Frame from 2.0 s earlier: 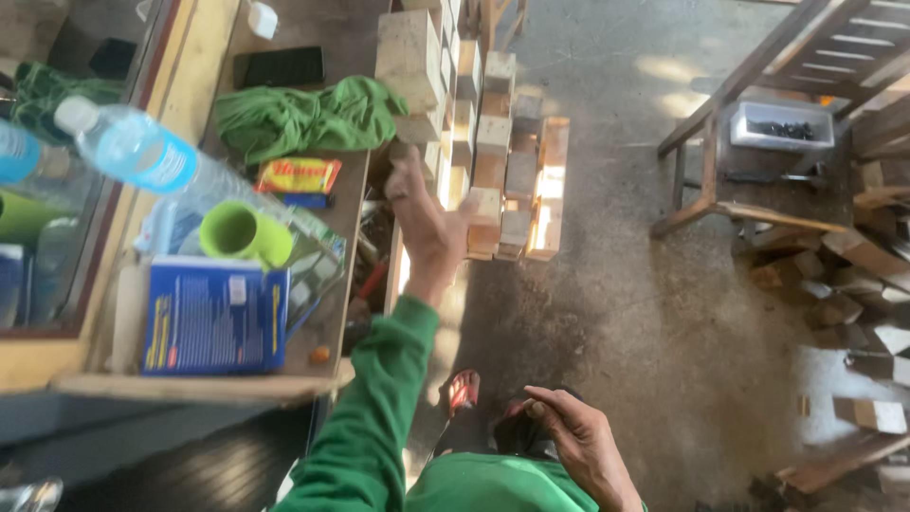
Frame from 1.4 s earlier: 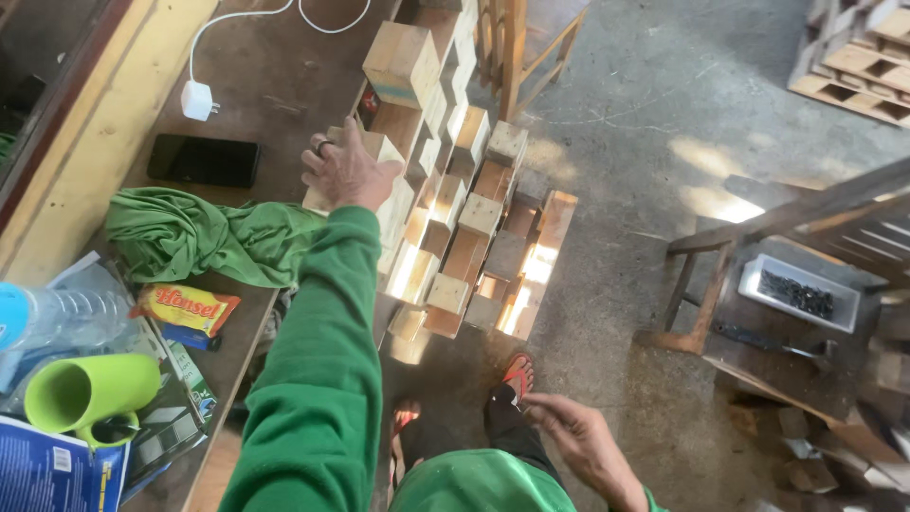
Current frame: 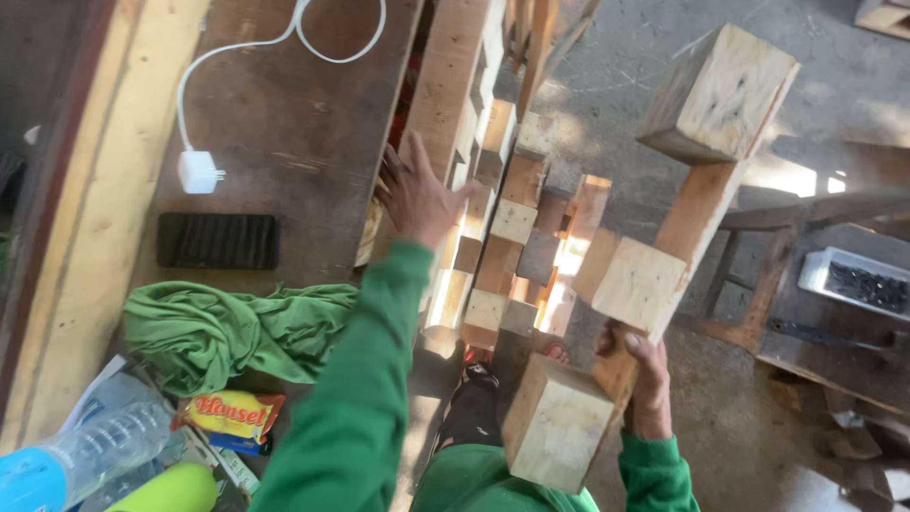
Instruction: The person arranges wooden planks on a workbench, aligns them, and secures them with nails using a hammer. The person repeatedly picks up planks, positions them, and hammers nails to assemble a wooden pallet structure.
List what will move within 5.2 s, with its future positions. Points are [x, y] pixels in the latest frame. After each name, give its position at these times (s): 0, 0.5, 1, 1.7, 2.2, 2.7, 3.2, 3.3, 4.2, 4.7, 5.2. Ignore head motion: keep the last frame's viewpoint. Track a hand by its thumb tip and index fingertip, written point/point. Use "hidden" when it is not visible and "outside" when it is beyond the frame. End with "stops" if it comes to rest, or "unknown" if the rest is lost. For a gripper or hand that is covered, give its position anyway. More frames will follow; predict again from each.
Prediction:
reddish pallet runner with three blocks: [654, 273] [715, 410] outside outside outside outside outside outside hidden hidden outside
pale pallet runner with three blocks: [448, 107] [423, 110] [473, 234] outside outside outside outside outside hidden hidden outside
left hand: [474, 184]/[405, 129] [443, 147]/[368, 86] [430, 401]/[415, 278] outside outside outside outside outside outside outside outside
right hand: [630, 339]/[616, 315] [661, 456]/[715, 411] outside outside outside outside outside outside outside outside outside

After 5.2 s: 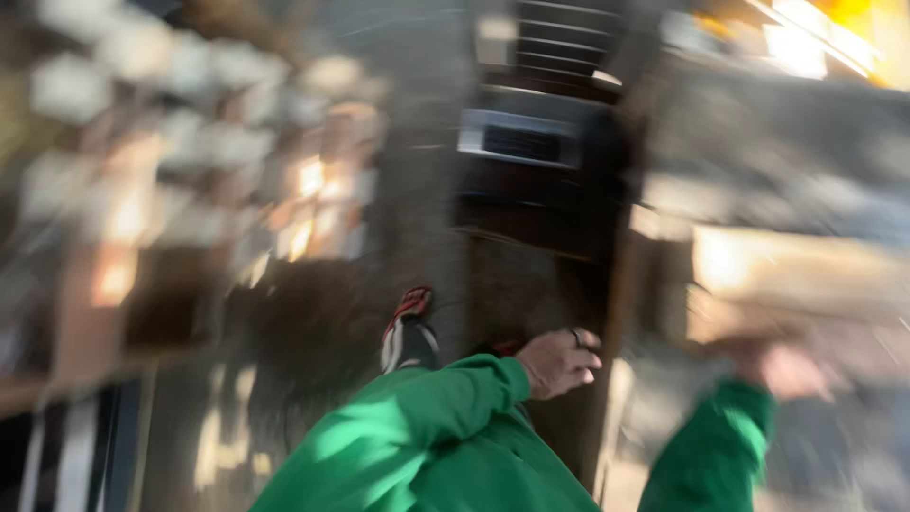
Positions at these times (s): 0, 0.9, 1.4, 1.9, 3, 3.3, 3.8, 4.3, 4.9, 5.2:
rough tan pallet runner with three blocks: hidden [329, 227] [310, 239] [411, 293] [819, 388] outside outside outside outside outside
left hand: [590, 379]/[600, 364] [327, 274]/[283, 233] [297, 281]/[261, 248] [332, 406]/[341, 369] [600, 346]/[622, 289] [787, 309]/[804, 274] [834, 318]/[872, 278] [830, 307]/[867, 264] [835, 301]/[871, 259] [822, 300]/[859, 258]
right hand: [794, 278]/[805, 275] [465, 435]/[477, 428] [491, 441]/[499, 436] [462, 366]/[434, 365] [740, 430]/[724, 410] [823, 476]/[818, 461] [890, 338]/[867, 332] outside/[883, 318] [870, 315]/[851, 312] [863, 317]/[841, 314]

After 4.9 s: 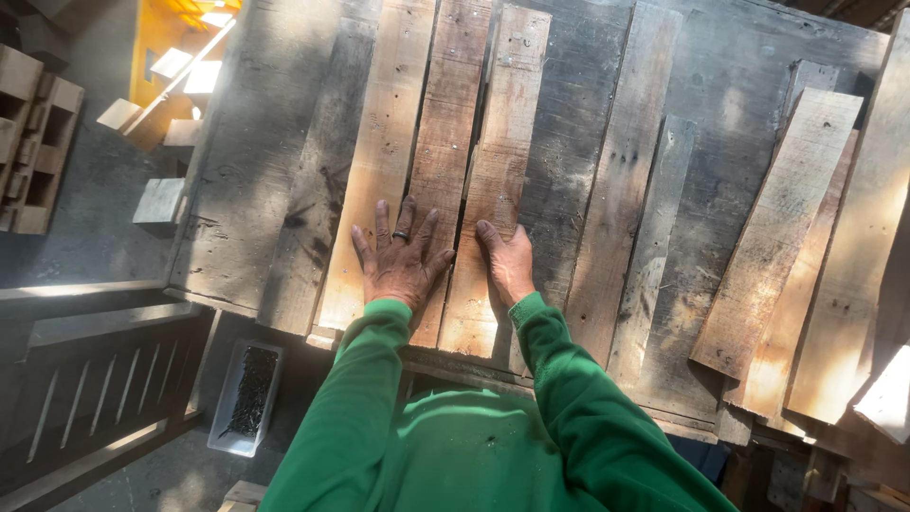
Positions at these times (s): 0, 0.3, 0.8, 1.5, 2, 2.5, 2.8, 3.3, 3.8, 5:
reddish pallet runner with three blocks: [446, 156] [446, 156] [446, 156] [446, 156] [521, 145] [526, 254] [544, 223] [600, 110] [741, 71] [837, 57]
rough tan pallet runner with three blocks: [499, 178] [504, 171] [506, 226] [587, 246] [662, 207] [638, 226] [702, 187] [839, 206] outside outside
left hand: [452, 251]/[433, 209] [454, 252]/[435, 211] [416, 355]/[408, 271] [438, 259]/[419, 227] [579, 159]/[510, 110] [572, 176]/[556, 177] [588, 163]/[567, 180] [708, 102]/[685, 65] [818, 180]/[836, 120] outside
right hand: [483, 223]/[491, 220] [489, 222]/[496, 222] [500, 231]/[502, 233] [575, 300]/[576, 298] [635, 251]/[648, 249] [665, 168]/[651, 165] [742, 155]/[728, 177] outside [745, 196]/[787, 146] [806, 182]/[796, 169]

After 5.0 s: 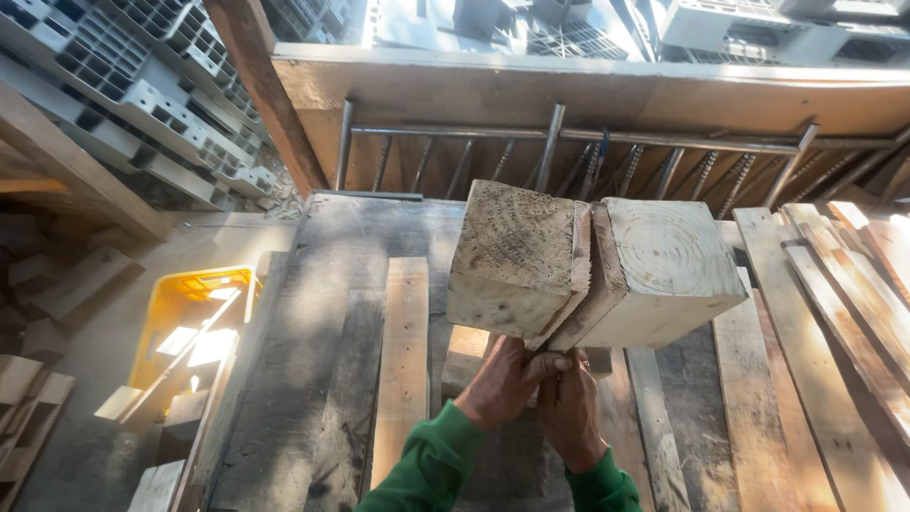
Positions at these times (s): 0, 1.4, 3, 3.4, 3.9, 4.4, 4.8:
reddish pallet runner with three blocks: [512, 292] [536, 379] stops
pale pallet runner with three blocks: [404, 377] [404, 377] [311, 382] [383, 314] [445, 307] [435, 253] [397, 219]
rough tan pallet runner with three blocks: [633, 292] [804, 330] [570, 330] [569, 276] [569, 264] [563, 220] [699, 353]
left hand: [565, 359]/[558, 308] [485, 346]/[445, 324] [398, 379]/[386, 365] [475, 368]/[476, 354] [511, 349]/[506, 336] [501, 297]/[492, 285] [445, 245]/[426, 242]
right hand: [549, 357]/[544, 349] [679, 361]/[692, 347] [642, 305]/[670, 276] [542, 367]/[518, 341] [520, 343]/[493, 328] [517, 279]/[517, 265] [714, 222]/[709, 225]

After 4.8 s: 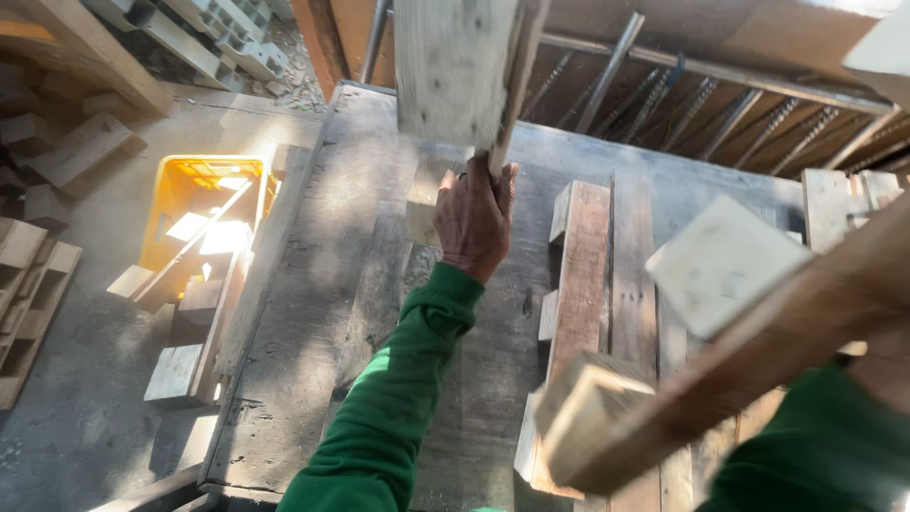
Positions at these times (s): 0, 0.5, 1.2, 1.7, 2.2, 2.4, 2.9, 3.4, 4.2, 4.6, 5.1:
reddish pallet runner with three blocks: [576, 306] [576, 306] [576, 306] [576, 306] [576, 306] [576, 306] [576, 306] [576, 306] [529, 333] [564, 348] [561, 348]
pale pallet runner with three blocks: [462, 121] [422, 295] [411, 295] stops
rough tan pallet runner with three blocks: [739, 334] [682, 399] [616, 397] [636, 378] [664, 367] [664, 367] [664, 367] [649, 387] [667, 411] [702, 440] [718, 397]
short weathered flat plank: [796, 375] [796, 375] [796, 375] [796, 375] [796, 375] outside outside hidden hidden hidden hidden
left hand: [513, 165]/[492, 156] [427, 189]/[436, 207] [438, 363]/[418, 328] [590, 416]/[588, 384] [684, 426]/[677, 396] [707, 441]/[700, 417] [683, 421]/[682, 405] [606, 400]/[610, 380] [538, 372]/[509, 347] [567, 381]/[535, 353] [566, 379]/[527, 357]
right hand: [824, 208]/[815, 209] [717, 345]/[706, 337] [640, 386]/[648, 374] [624, 451]/[647, 439] [691, 421]/[733, 409] [708, 422]/[738, 401] [882, 457]/outside [630, 469]/[619, 453] [666, 462]/[647, 460] [698, 497]/[678, 491] [716, 443]/[700, 439]

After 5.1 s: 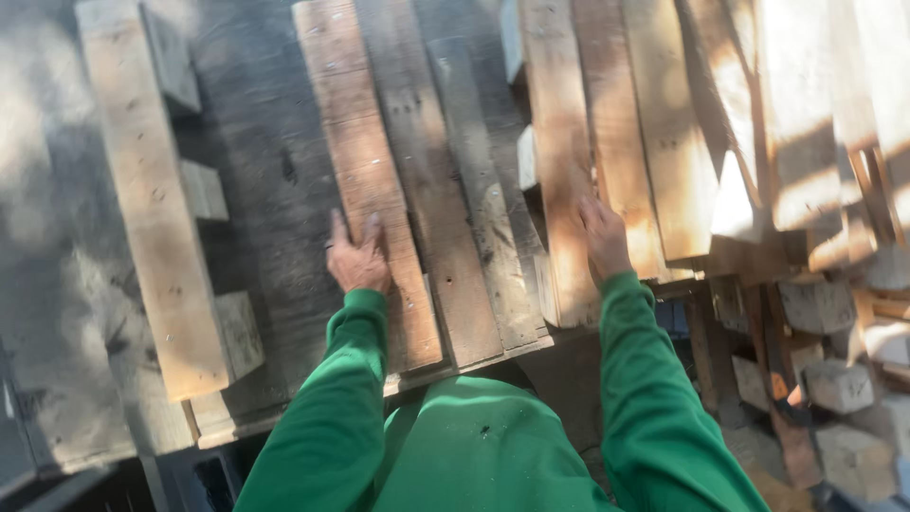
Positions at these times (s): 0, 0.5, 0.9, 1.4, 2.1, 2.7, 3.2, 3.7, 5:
reddish pallet runner with three blocks: [367, 178] [376, 163] [376, 163] [373, 198] [335, 162] [335, 162] [329, 187] [299, 200] [264, 165]
pale pallet runner with three blocks: [152, 199] [152, 199] [152, 199] [152, 199] [152, 199] [111, 231] [105, 243] [103, 239] [115, 218]
rough tan pallet runner with three blocks: [562, 149] [620, 156] [590, 147] [586, 169] [200, 230] [141, 235] [127, 237] [127, 237] [143, 219]
left hand: [376, 213]/[330, 207] [583, 275]/[583, 229] [520, 260]/[502, 227] [384, 258]/[361, 241] [46, 343]/[40, 334] [124, 302]/[52, 291] [125, 297]/[26, 286] [119, 301]/[21, 287] [105, 280]/[68, 262]
right hand: [588, 200]/[575, 202] [630, 175]/[630, 185] [610, 215]/[603, 203] [613, 208]/[614, 218] [266, 254]/[275, 271] [188, 268]/[213, 261] [283, 234]/[308, 228] [244, 242]/[274, 225] [242, 247]/[270, 215]

